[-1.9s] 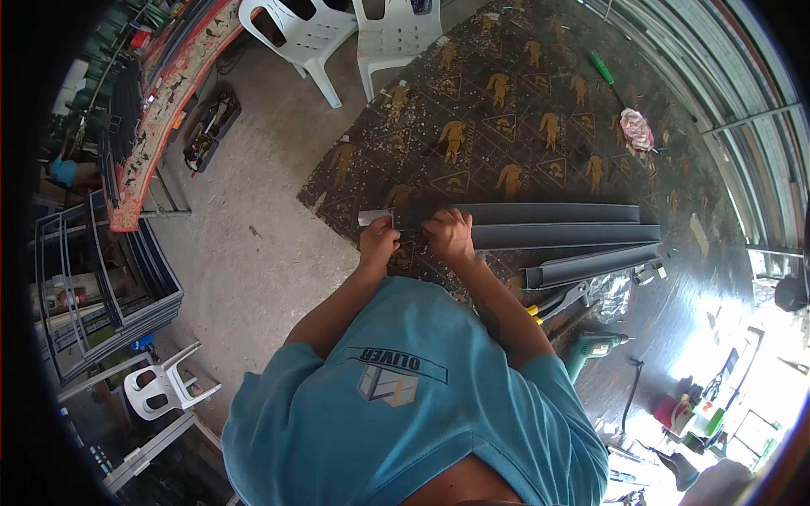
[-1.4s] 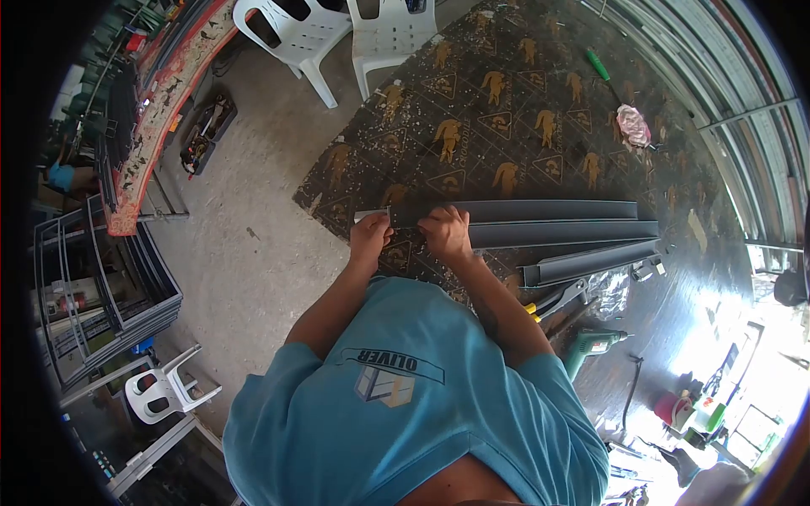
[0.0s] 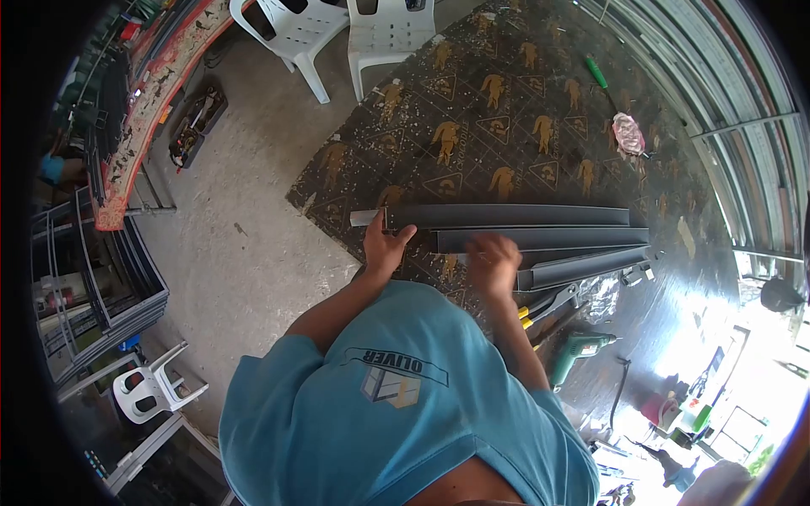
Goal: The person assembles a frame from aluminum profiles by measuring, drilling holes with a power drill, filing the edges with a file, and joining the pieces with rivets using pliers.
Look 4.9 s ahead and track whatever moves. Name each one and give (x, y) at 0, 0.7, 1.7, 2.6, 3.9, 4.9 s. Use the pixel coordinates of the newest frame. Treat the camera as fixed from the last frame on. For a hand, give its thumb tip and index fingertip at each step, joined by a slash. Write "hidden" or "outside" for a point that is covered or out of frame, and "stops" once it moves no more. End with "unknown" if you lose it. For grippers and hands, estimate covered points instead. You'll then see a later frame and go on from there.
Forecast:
green power drill: (578, 345) (583, 344) (376, 207) (383, 224) (389, 225) (391, 223)
long dark gray aluminum profile: (513, 215) (511, 213) (490, 207) stops
left hand: (413, 226)/(396, 214) (411, 224)/(397, 213) (405, 223)/(383, 207) (409, 223)/(382, 204) stops
right hand: (473, 247)/(476, 237) (560, 352)/(600, 347) (396, 250)/(406, 192) (404, 254)/(388, 200) (394, 239)/(382, 196) (403, 234)/(386, 187)

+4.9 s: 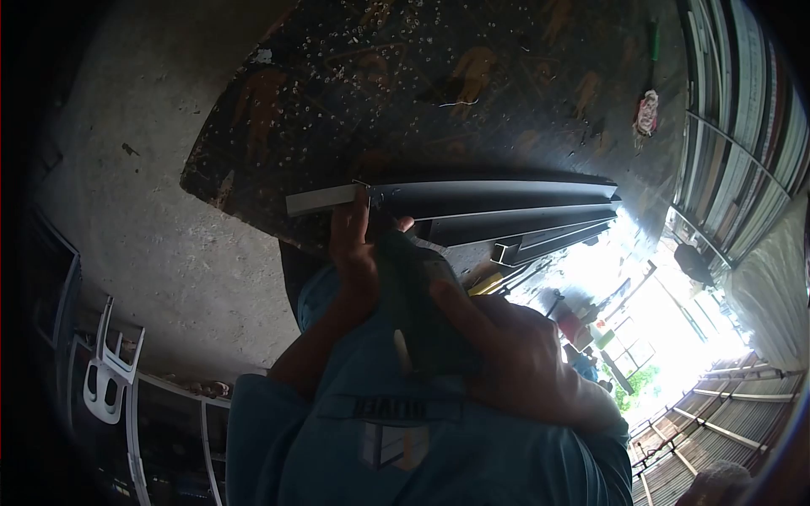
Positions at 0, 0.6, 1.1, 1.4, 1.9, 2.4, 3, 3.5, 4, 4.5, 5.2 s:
green power drill: (421, 301) (581, 315) (528, 296) stops
yellow-handled rivet pliers: (496, 283) (496, 283) (496, 283) (496, 283) (496, 283) (496, 283) (496, 283) (520, 268) (520, 305) (497, 329) (534, 356)
long dark gray aluminum profile: (509, 195) (490, 154) (486, 113) (493, 105) (488, 97) (487, 84) (513, 140) stops
short silver aluminum piece: (321, 200) (340, 227) (327, 230) (334, 241) (339, 241) (332, 226) (325, 207) stops
left hand: (405, 224)/(369, 189) (418, 224)/(380, 191) (403, 206)/(369, 172) (409, 204)/(382, 176) (406, 208)/(383, 188) (377, 188)/(347, 165) (501, 286)/(499, 272) (491, 298)/(525, 275) (513, 329)/(515, 313) (480, 354)/(483, 343) (513, 378)/(527, 338)
right hand: (464, 356)/(438, 286) (562, 342)/(601, 340) (557, 333)/(580, 329) (581, 468)/(591, 469) (594, 457)/(606, 453) (596, 435)/(606, 429) (583, 334)/(585, 331) (560, 273)/(560, 270) (580, 306)/(587, 301) (565, 340)/(574, 338) (535, 382)/(578, 350)

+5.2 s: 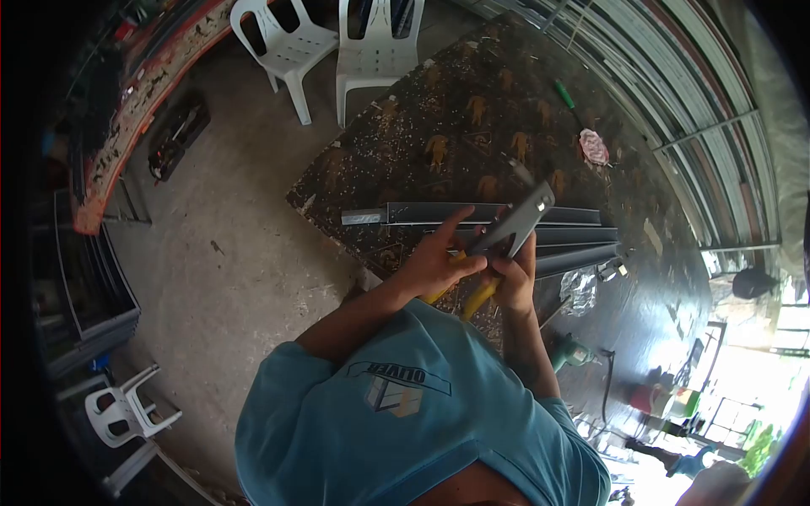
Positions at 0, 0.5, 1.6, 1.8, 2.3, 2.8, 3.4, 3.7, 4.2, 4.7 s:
yellow-handled rivet pliers: (496, 245) (429, 244) (400, 223) (398, 220) (414, 236) (416, 241) (419, 253) (409, 244) (399, 237) (401, 238)
left hand: (479, 259)/(471, 214) (407, 225)/(378, 211) (401, 225)/(386, 205) (402, 223)/(385, 204) (399, 220)/(386, 207) (400, 220)/(385, 206) (399, 220)/(382, 203) (388, 204)/(396, 213) (387, 192)/(401, 208) (390, 195)/(402, 213)
right hand: (501, 258)/(514, 211) (420, 232)/(430, 199) (414, 242)/(416, 203) (412, 244)/(411, 202) (409, 236)/(420, 199) (428, 282)/(424, 272) (410, 294)/(419, 287) (404, 295)/(412, 288) (392, 288)/(403, 283) (395, 280)/(406, 280)

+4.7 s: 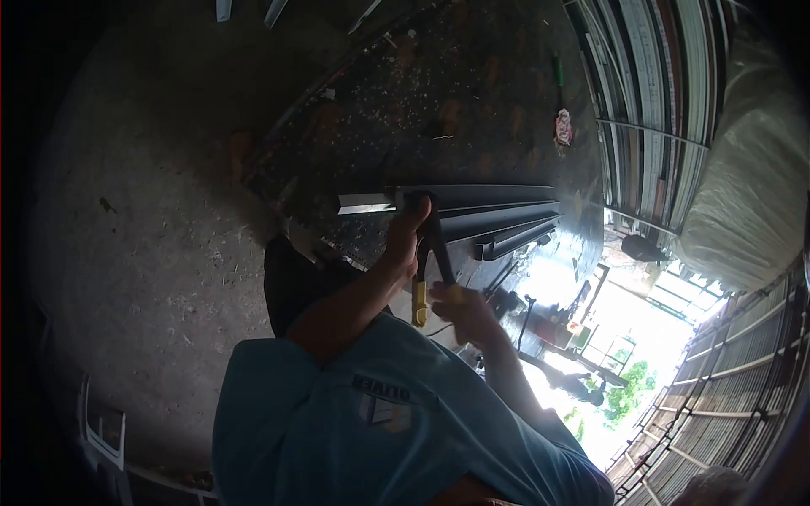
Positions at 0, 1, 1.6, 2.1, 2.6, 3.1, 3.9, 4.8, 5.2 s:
green power drill: (504, 301) (504, 301) (504, 301) (504, 301) (506, 300) (497, 314) (431, 298) (437, 300) (423, 300)
yellow-handled rivet pliers: (433, 253) (479, 243) (478, 288) (464, 289) stops
short silver aluminum piece: (364, 202) (364, 202) (384, 232) (379, 224) (380, 227) (372, 230) (359, 235) stops
left hand: (428, 202)/(435, 221) (494, 188)/(488, 195) (403, 251)/(393, 213) (405, 245)/(414, 216) (403, 247)/(418, 213) (401, 239)/(414, 224) (393, 235)/(398, 216) stops
right hand: (433, 304)/(435, 296) (437, 280)/(430, 277) (495, 350)/(494, 335) (495, 309)/(513, 298) (506, 311)/(528, 308) (524, 342)/(543, 312) (476, 317)/(490, 270) (476, 308)/(486, 269) (467, 312)/(478, 263)

